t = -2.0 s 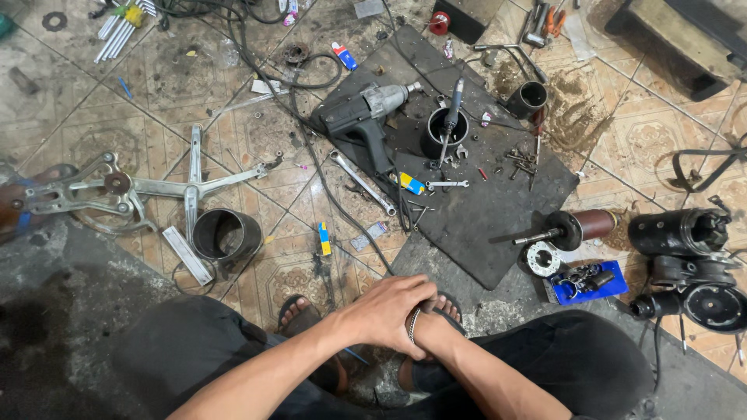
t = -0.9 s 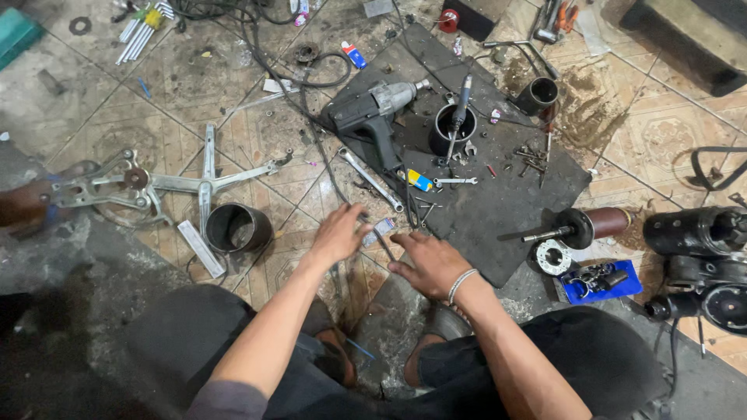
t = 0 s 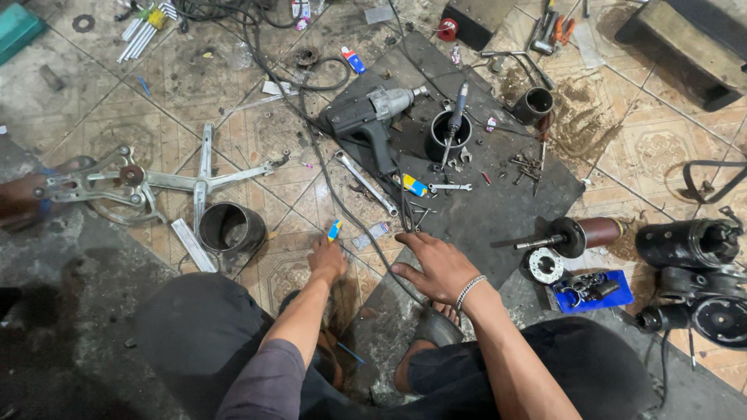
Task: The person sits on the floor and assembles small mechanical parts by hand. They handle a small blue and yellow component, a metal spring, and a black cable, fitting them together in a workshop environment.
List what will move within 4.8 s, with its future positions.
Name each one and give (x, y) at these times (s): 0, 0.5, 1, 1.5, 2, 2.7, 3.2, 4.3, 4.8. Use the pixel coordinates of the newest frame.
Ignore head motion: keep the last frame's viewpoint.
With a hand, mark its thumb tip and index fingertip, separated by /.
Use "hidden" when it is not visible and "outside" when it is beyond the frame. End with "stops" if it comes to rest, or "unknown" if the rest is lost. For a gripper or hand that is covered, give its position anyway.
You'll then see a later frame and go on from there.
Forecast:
small blue and yellow box: (334, 231) (383, 201) (375, 210) (384, 212) (389, 217) (379, 214) (380, 204) (379, 206) (375, 213)
left hand: (347, 250)/(337, 231) (381, 216)/(375, 198) (373, 225)/(383, 202) (373, 227)/(393, 205) (378, 231)/(394, 209) (378, 231)/(394, 207) (379, 219)/(388, 194) (373, 220)/(386, 196) (365, 224)/(380, 203)
right hand: (393, 269)/(400, 235) (405, 223)/(416, 198) (399, 220)/(400, 219) (399, 224)/(398, 223) (398, 225)/(399, 228) (399, 223)/(395, 229) (401, 215)/(402, 208) (401, 219)/(391, 214) (395, 227)/(383, 219)

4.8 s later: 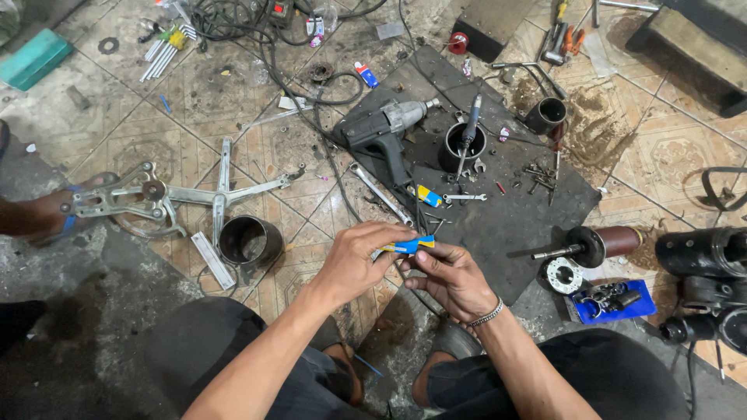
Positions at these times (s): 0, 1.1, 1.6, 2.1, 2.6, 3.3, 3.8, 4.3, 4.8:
left hand: (394, 254)/(410, 234) (406, 259)/(411, 245) (403, 262)/(406, 254) (407, 266)/(409, 257) (411, 263)/(409, 254) (417, 250)/(419, 230) (417, 255)/(417, 237) (416, 254)/(419, 232) (418, 270)/(422, 245)
right hand: (424, 256)/(411, 248) (417, 263)/(408, 251) (422, 271)/(409, 267) (419, 273)/(411, 261) (420, 269)/(414, 258) (425, 251)/(426, 241) (425, 248)/(430, 243) (438, 243)/(422, 244) (431, 263)/(423, 258)

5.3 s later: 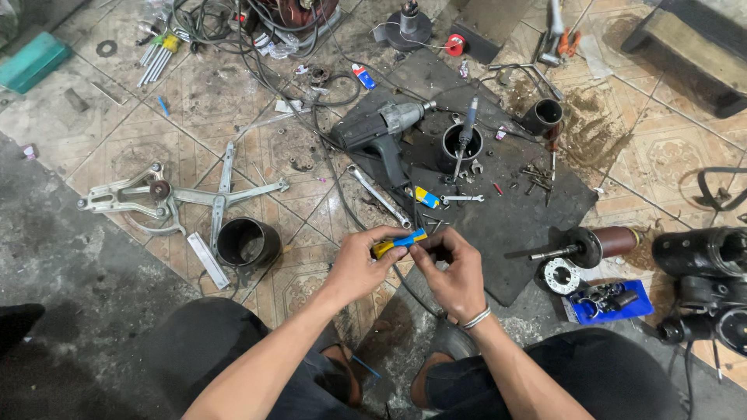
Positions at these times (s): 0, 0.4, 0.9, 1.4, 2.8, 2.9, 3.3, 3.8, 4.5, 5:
small blue and yellow box: (399, 243) (395, 245) (397, 248) (380, 235) (332, 223) stops
left hand: (407, 251)/(411, 231) (405, 245)/(407, 234) (420, 261)/(414, 235) (399, 235)/(392, 217) (409, 255)/(407, 246) (407, 252)/(405, 247) (406, 252)/(412, 247) (399, 239)/(406, 242) (404, 242)/(404, 246) (415, 260)/(409, 247)
right hand: (414, 251)/(425, 250) (426, 247)/(420, 240) (428, 253)/(414, 242) (423, 249)/(414, 242) (422, 254)/(423, 236) (422, 254)/(424, 235) (417, 258)/(424, 229) (422, 250)/(426, 229) (431, 241)/(425, 228) (423, 241)/(425, 252)

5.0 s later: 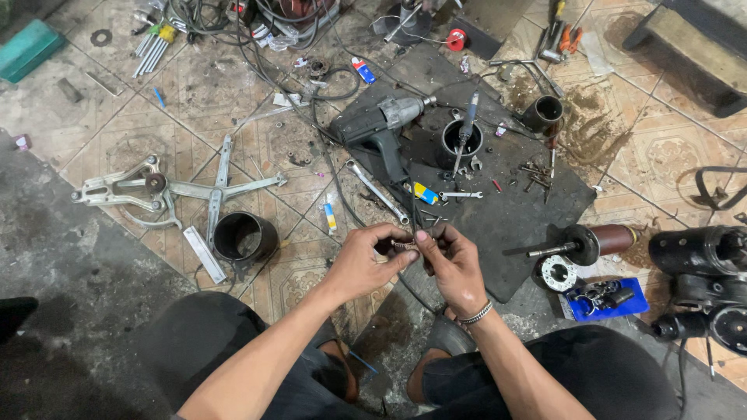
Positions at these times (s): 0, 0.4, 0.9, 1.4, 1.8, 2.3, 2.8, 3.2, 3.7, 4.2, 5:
left hand: (414, 254)/(408, 241) (410, 251)/(403, 235) (409, 251)/(405, 237) (411, 254)/(403, 244) (409, 253)/(401, 242) (409, 252)/(401, 242) (408, 252)/(401, 240) (409, 252)/(400, 242) (412, 254)/(399, 245) (410, 252)/(397, 248) (407, 238)/(400, 228)
right hand: (422, 236)/(424, 247) (419, 237)/(421, 252) (419, 238)/(420, 254) (423, 236)/(418, 252) (419, 236)/(418, 252) (418, 236)/(418, 253) (419, 236)/(419, 253) (418, 236)/(421, 254) (420, 235)/(422, 257) (418, 235)/(418, 258) (423, 236)/(423, 220)

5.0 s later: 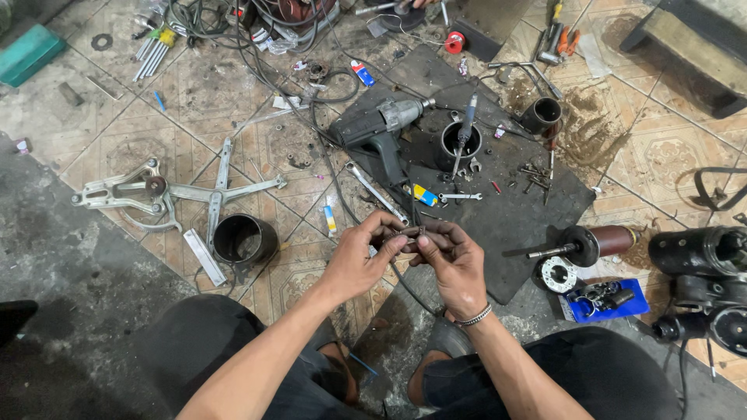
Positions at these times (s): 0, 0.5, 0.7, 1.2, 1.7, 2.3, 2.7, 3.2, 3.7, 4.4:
small carbon brush with metal spring: (411, 237) (411, 234) (411, 235) (407, 240) (414, 235) (390, 242) (398, 246) (410, 244) stops
left hand: (406, 240)/(399, 230) (404, 240)/(398, 238) (401, 240)/(395, 238) (398, 243)/(393, 246) (396, 237)/(396, 238) (389, 230)/(387, 219) (396, 236)/(398, 234) (410, 262)/(405, 235) (407, 258)/(398, 245) (410, 259)/(403, 246)
right hand: (422, 238)/(422, 222) (422, 239)/(416, 230) (427, 238)/(418, 230) (419, 247)/(414, 235) (421, 247)/(420, 223) (413, 253)/(408, 240) (398, 258)/(401, 248) (423, 244)/(416, 243) (419, 245)/(412, 247) (421, 245)/(414, 250)

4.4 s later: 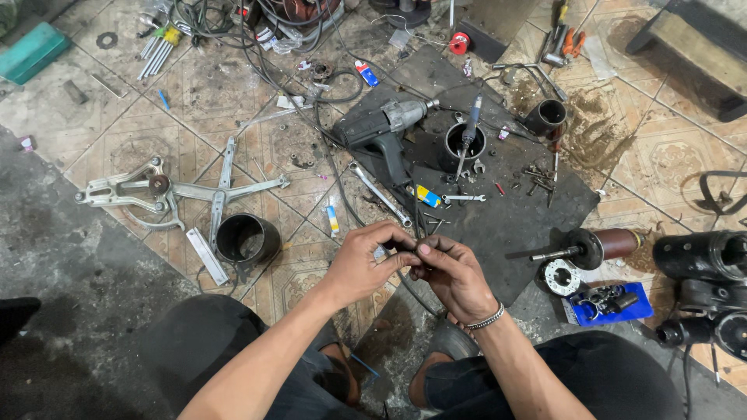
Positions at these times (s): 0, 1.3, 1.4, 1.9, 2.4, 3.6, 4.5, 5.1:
left hand: (416, 261)/(410, 247) (407, 266)/(406, 250) (407, 266)/(404, 252) (404, 255)/(398, 247) (403, 246)/(398, 237) (414, 257)/(403, 247) (411, 249)/(403, 249) (410, 250)/(405, 249)
right hand: (427, 247)/(420, 252) (416, 253)/(411, 259) (415, 254)/(412, 257) (425, 254)/(412, 236) (423, 251)/(415, 230) (421, 245)/(415, 250) stops

